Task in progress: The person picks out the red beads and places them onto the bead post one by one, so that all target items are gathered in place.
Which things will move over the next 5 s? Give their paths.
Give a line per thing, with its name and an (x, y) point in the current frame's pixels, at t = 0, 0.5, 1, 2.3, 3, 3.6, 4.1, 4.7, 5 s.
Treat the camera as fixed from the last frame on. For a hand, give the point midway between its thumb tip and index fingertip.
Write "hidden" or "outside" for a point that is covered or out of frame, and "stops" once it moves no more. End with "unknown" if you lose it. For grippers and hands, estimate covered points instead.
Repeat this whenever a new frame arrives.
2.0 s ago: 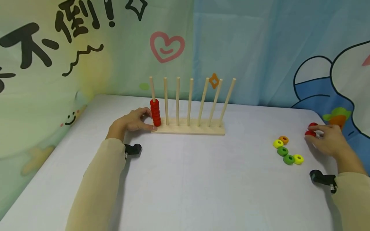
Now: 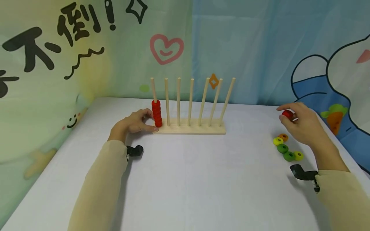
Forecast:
red wooden bead: (287, 115) (267, 115) (257, 112) (232, 111) (214, 110) (198, 109) (184, 105) (166, 97) (161, 93)
right hand: (281, 115) (264, 117) (256, 113) (231, 113) (215, 113) (197, 111) (186, 105) (169, 98) (163, 94)

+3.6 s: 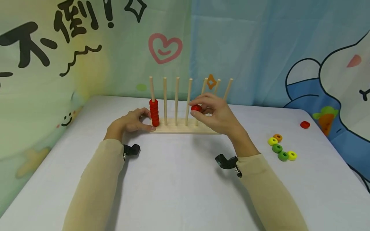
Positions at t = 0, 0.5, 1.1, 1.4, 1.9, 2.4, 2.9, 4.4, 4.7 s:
red wooden bead: (196, 108) (184, 105) (165, 97) (160, 92) (154, 82) (151, 78) (151, 77) (154, 97) (154, 97)
right hand: (195, 111) (185, 105) (168, 97) (162, 93) (158, 83) (154, 80) (153, 79) (164, 98) (169, 104)

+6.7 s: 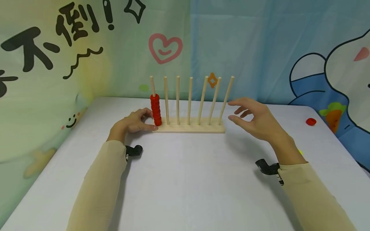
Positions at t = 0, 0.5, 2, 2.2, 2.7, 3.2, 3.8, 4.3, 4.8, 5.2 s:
right hand: (233, 113) (252, 107) (285, 114) (294, 114) (306, 115) (310, 118) (304, 121) (306, 127) unknown

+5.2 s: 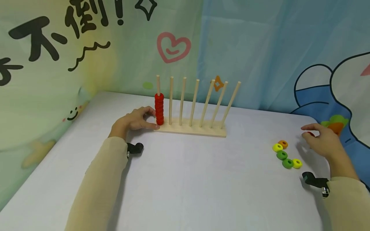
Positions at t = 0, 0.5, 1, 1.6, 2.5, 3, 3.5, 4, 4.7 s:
red wooden bead: (310, 135) (306, 127) (299, 121) (286, 119) (264, 116) (260, 109) (257, 108) (248, 103) (227, 106)
right hand: (303, 131) (298, 127) (293, 120) (280, 117) (262, 115) (258, 109) (254, 108) (246, 106) (228, 109)

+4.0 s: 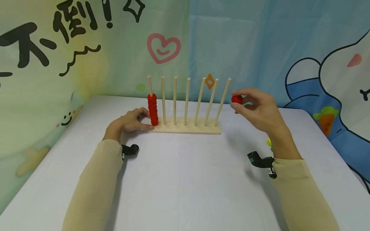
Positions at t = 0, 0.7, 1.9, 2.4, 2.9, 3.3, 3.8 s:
red wooden bead: (237, 99) (216, 103) (188, 97) (174, 95) (157, 94) (153, 88) (152, 79)
right hand: (236, 102) (218, 106) (189, 101) (176, 98) (162, 95) (156, 90) (156, 82)

